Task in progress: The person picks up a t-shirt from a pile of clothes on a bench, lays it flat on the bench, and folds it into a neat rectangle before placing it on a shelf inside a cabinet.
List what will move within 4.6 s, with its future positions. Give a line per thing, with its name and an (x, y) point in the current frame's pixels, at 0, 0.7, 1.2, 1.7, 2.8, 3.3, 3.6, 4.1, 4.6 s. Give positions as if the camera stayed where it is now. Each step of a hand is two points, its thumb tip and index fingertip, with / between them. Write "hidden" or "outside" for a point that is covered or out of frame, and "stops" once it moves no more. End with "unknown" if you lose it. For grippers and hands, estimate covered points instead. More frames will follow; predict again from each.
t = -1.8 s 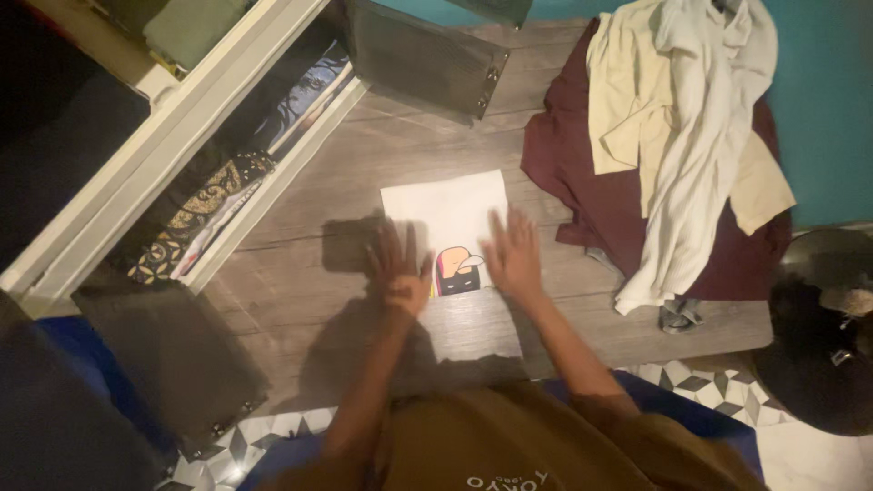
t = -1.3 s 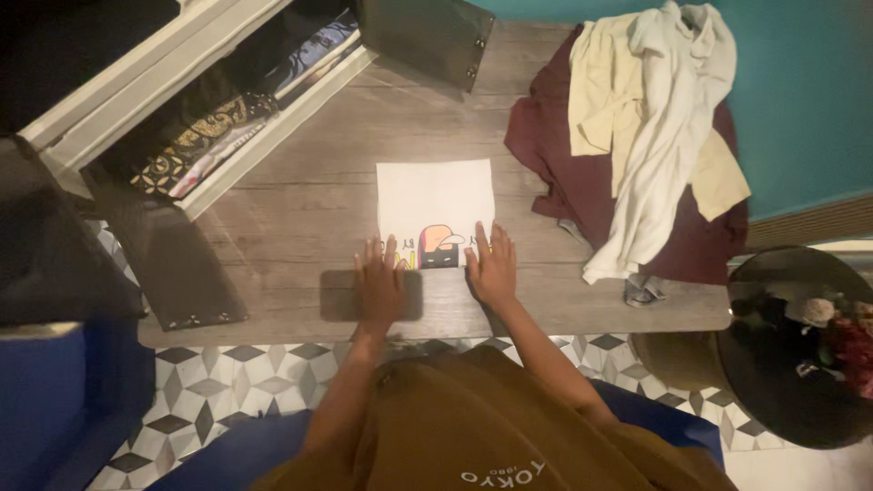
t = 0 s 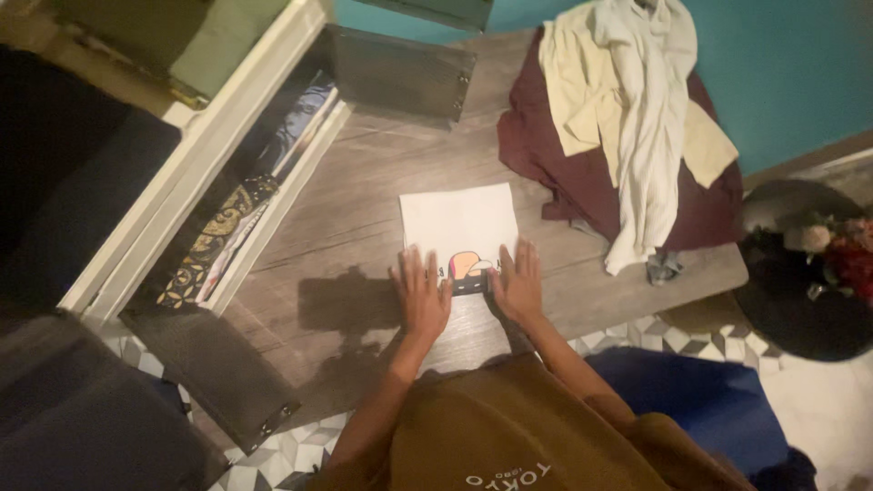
folded white t-shirt with cartoon print: (461, 241) (461, 241) (461, 241) (461, 241) (461, 241) (461, 241) (461, 241) (461, 241) (443, 241)
left hand: (450, 281)/(432, 253) (464, 220)/(440, 184) (452, 218)/(423, 183) (449, 288)/(429, 263) (434, 297)/(413, 274) (460, 264)/(439, 234) (453, 241)/(439, 212) (411, 260)/(381, 245) (412, 286)/(394, 280)
right hand: (491, 269)/(504, 243) (459, 210)/(460, 178) (459, 206)/(463, 174) (485, 274)/(494, 240) (481, 290)/(494, 258) (466, 258)/(471, 222) (448, 234)/(446, 205) (489, 239)/(504, 213) (484, 252)/(495, 239)

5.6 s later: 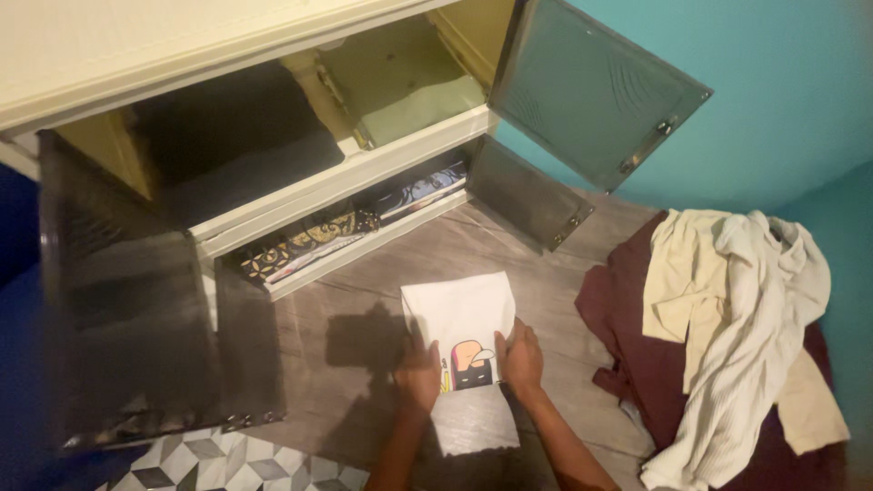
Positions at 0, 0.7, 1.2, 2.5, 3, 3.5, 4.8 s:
folded white t-shirt with cartoon print: (462, 333) (439, 363) (432, 343) (438, 130) (393, 42) (403, 34) (393, 44)
left hand: (435, 343)/(410, 319) (406, 353)/(383, 335) (402, 334)/(389, 321) (386, 136)/(364, 112) (364, 59)/(351, 63) (382, 56)/(341, 7) (427, 80)/(404, 83)
right hand: (496, 335)/(514, 318) (481, 357)/(496, 344) (474, 330)/(490, 310) (507, 138)/(524, 98) (442, 5)/outside (462, 19)/outside (432, 54)/(441, 60)

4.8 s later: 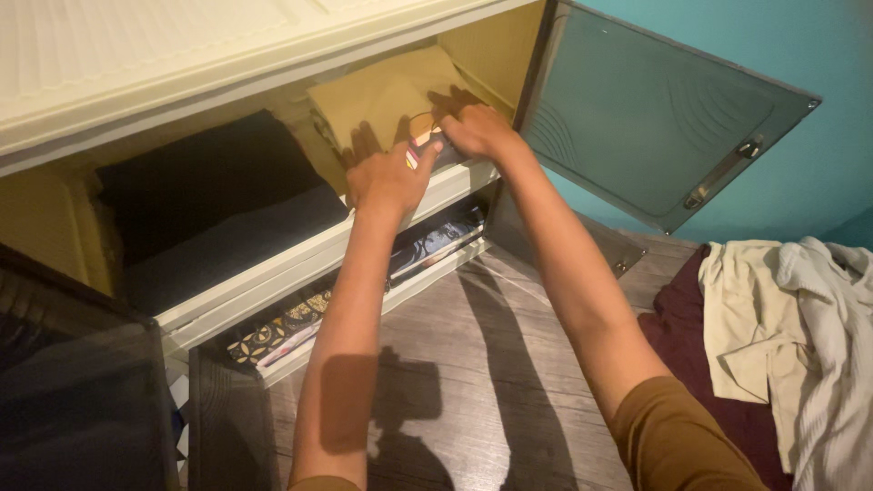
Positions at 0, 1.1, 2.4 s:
left hand: (437, 148)/(411, 150) (448, 148)/(413, 121) (485, 489)/(472, 443)
right hand: (440, 114)/(450, 116) (452, 117)/(448, 104) (526, 464)/(540, 420)

